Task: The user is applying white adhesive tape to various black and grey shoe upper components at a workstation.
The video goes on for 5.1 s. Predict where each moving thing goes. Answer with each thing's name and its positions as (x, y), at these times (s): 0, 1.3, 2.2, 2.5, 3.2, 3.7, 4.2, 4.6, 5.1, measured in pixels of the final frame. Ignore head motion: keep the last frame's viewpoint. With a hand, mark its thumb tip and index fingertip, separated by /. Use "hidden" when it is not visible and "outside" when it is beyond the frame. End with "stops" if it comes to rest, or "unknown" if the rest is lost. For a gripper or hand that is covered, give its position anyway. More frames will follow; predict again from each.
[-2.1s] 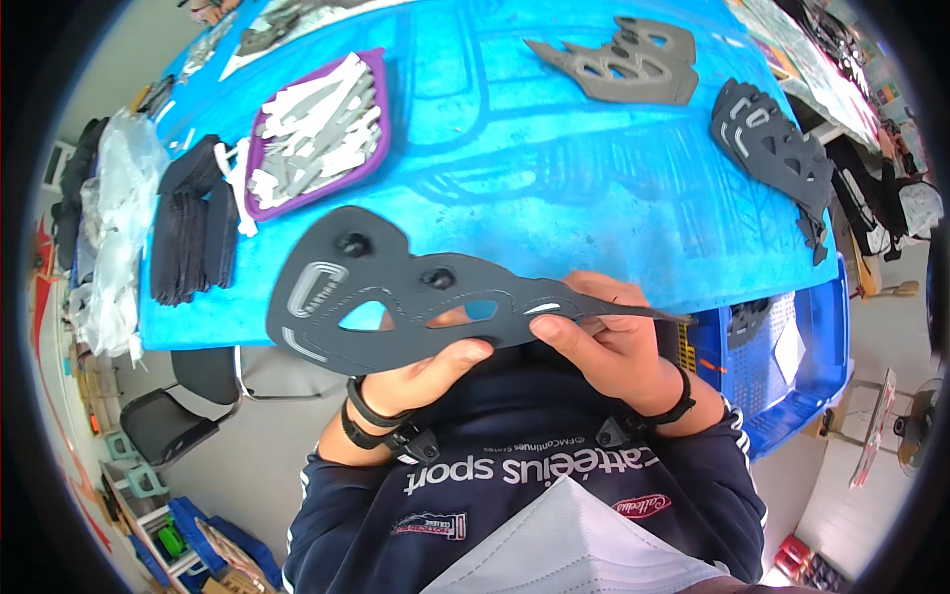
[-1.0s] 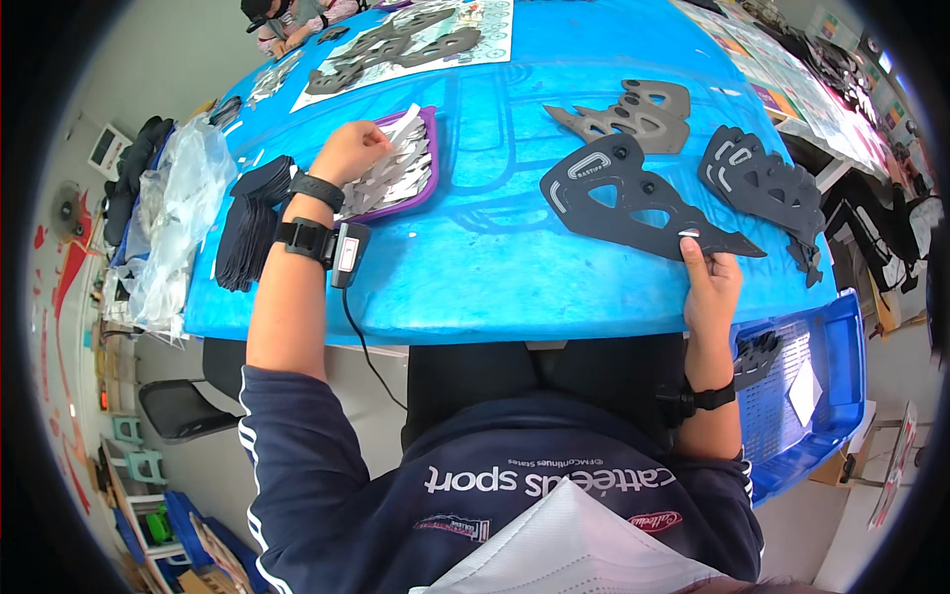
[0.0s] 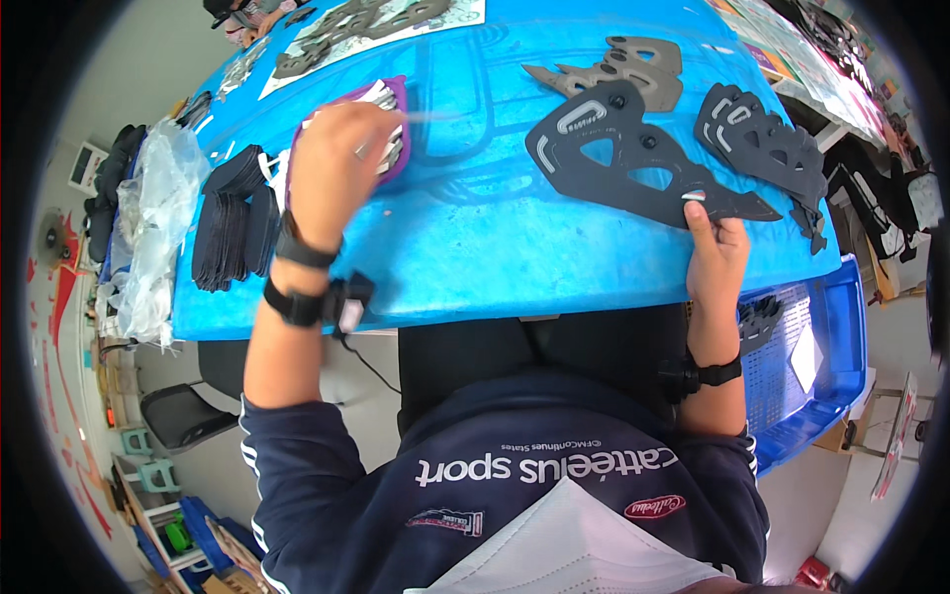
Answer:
dark grey shoe upper with cutouts: (626, 163) (652, 164) (544, 231) (484, 215) (506, 249) (510, 250) (512, 251) (511, 250) (489, 227)
white adhesive tape strip: (419, 117) (542, 217) hidden hidden (531, 251) (535, 254) (537, 256) (534, 256) (522, 234)
left hand: (387, 131)/(388, 119) (541, 223)/(546, 202) (439, 310)/(421, 219) (408, 276)/(406, 275) (448, 301)/(441, 293) (449, 303)/(445, 293) (452, 306)/(450, 299) (456, 304)/(440, 304) (450, 273)/(434, 245)
right hand: (687, 205)/(687, 192) (705, 214)/(707, 195) (648, 265)/(644, 250) (577, 249)/(580, 234) (597, 271)/(606, 259) (604, 265)/(608, 247) (604, 259)/(608, 242) (600, 261)/(612, 250) (585, 278)/(595, 247)

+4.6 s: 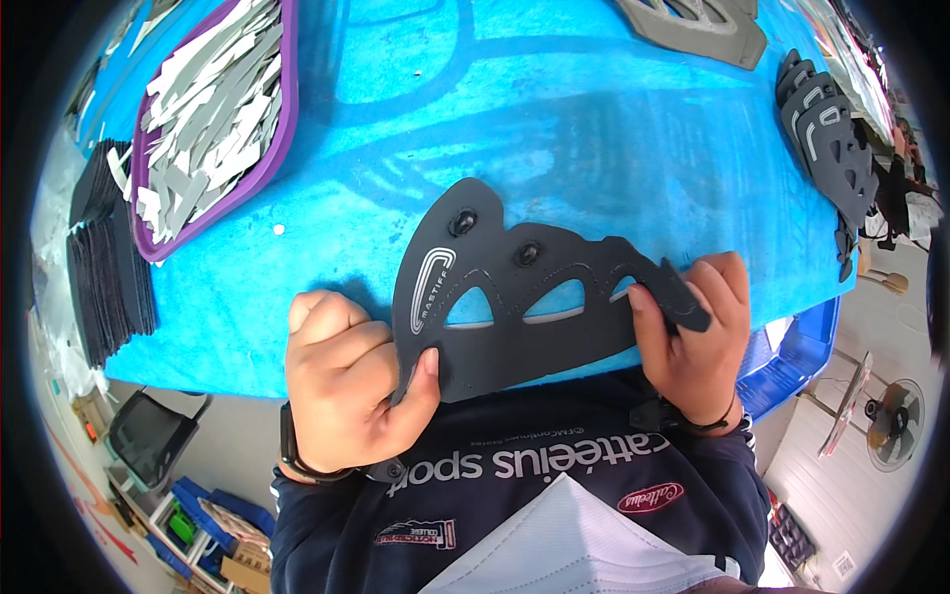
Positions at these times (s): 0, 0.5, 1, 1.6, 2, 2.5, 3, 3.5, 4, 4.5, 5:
dark grey shoe upper with cutouts: (514, 304) (506, 359) (579, 529) (570, 524) (543, 531) (551, 549) (606, 449) (631, 166) (635, 188) stops
white adhesive tape strip: (552, 316) (577, 384) (599, 563) (587, 552) (580, 557) (588, 572) (637, 481) (648, 191) (652, 219) stops
left hand: (420, 360)/(396, 369) (409, 354)/(374, 314) (497, 503)/(495, 460) (500, 524)/(491, 495) (465, 521)/(444, 492) (475, 524)/(450, 491) (528, 460)/(422, 360) outside outside outside/(381, 592) (363, 483)/(377, 436)
right hand: (634, 290)/(657, 282) (638, 377)/(672, 346) (623, 476)/(585, 477) (573, 490)/(566, 450) (593, 495)/(580, 471) (620, 520)/(598, 482) (635, 413)/(651, 392) (642, 217)/(629, 174) outside outside outside

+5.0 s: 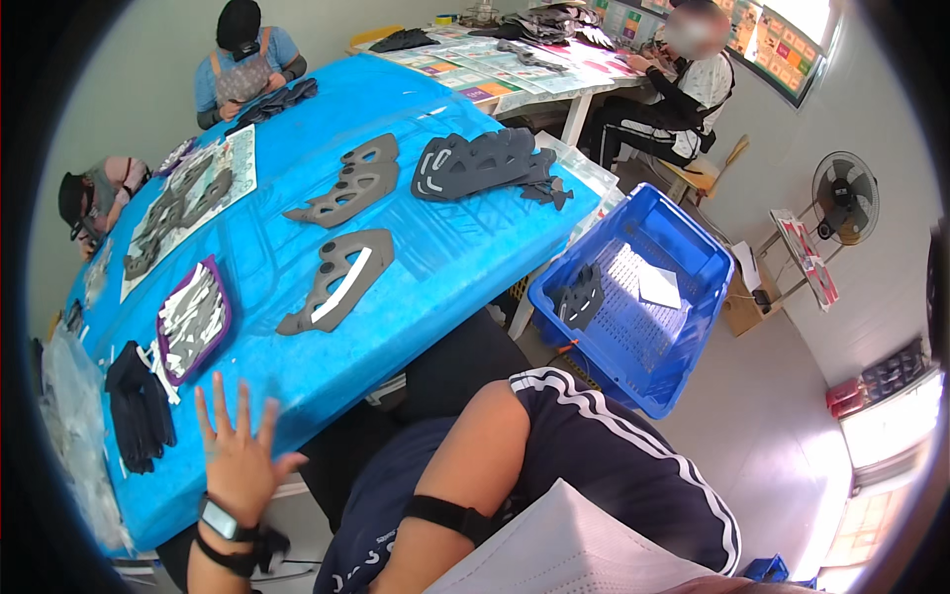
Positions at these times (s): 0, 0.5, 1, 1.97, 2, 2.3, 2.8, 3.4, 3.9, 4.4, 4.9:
left hand: (286, 475)/(278, 423) (310, 495)/(301, 455) (320, 503)/(312, 461) (186, 528)/(245, 503) (188, 529)/(251, 505) (196, 524)/(267, 506) (205, 515)/(277, 498) (201, 517)/(265, 493) outside/(331, 593) (236, 495)/(195, 476) (269, 460)/(232, 430)
right hand: (457, 557)/(439, 568) (462, 556)/(441, 567) (466, 555)/(443, 566) (477, 551)/(448, 564) (477, 550)/(448, 564) (485, 544)/(453, 557) (501, 532)/(465, 547) (523, 541)/(478, 560) (571, 430)/(516, 435) (478, 333)/(474, 292) (423, 388)/(433, 376)

